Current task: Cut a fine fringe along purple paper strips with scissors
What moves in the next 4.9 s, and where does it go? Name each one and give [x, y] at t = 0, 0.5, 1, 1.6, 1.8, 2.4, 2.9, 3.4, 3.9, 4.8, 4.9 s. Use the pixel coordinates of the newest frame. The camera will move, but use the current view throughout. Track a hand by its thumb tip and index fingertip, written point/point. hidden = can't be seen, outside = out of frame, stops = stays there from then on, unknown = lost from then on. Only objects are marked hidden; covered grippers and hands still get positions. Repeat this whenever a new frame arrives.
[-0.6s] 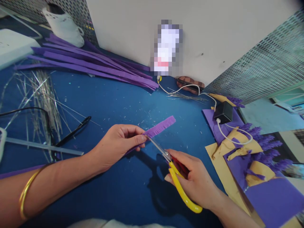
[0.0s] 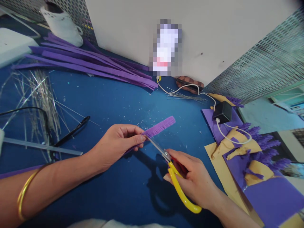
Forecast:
right hand: [163, 174]/[161, 153] [164, 175]/[161, 153] [163, 174]/[161, 153] [163, 176]/[161, 164] [165, 176]/[163, 173] [165, 174]/[162, 152] [164, 175]/[162, 152] [164, 175]/[162, 154] [163, 174]/[161, 153] [165, 175]/[166, 173] [165, 175]/[163, 167]

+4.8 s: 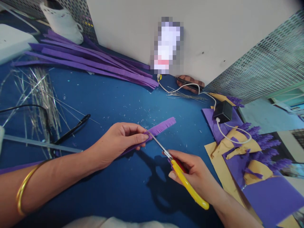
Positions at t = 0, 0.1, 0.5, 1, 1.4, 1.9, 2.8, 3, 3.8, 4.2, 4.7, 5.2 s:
right hand: [165, 173]/[166, 172] [165, 173]/[163, 166] [165, 174]/[162, 151] [165, 174]/[162, 153] [165, 173]/[162, 153] [163, 174]/[161, 152] [165, 175]/[165, 173] [165, 173]/[161, 157] [164, 174]/[162, 150] stops

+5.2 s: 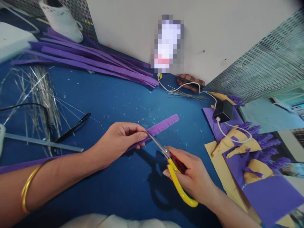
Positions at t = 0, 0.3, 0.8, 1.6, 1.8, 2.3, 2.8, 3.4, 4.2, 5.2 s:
right hand: [164, 170]/[161, 151] [163, 173]/[160, 157] [165, 172]/[162, 148] [165, 172]/[162, 149] [164, 172]/[162, 150] [164, 171]/[162, 150] [165, 171]/[161, 152] [166, 169]/[161, 151] [165, 172]/[163, 149] [165, 170]/[161, 152]

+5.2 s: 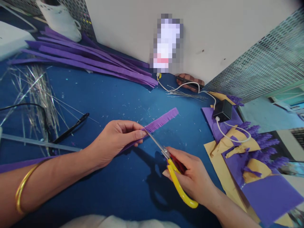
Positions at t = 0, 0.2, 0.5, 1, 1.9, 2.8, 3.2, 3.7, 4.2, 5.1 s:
right hand: [164, 171]/[160, 152] [162, 172]/[158, 153] [160, 171]/[157, 155] [160, 170]/[160, 163] [163, 166]/[161, 153] [162, 170]/[160, 150] [162, 170]/[160, 150] [161, 171]/[160, 151] [163, 172]/[160, 153] [162, 173]/[161, 151]

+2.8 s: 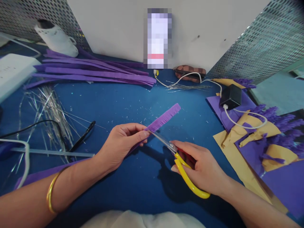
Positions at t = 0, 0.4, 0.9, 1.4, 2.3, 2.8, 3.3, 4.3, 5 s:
right hand: [171, 166]/[167, 146] [171, 166]/[167, 147] [171, 167]/[167, 147] [172, 167]/[167, 150] [171, 168]/[168, 148] [171, 168]/[167, 150] [171, 168]/[167, 148] [174, 166]/[169, 155] [171, 169]/[168, 147]

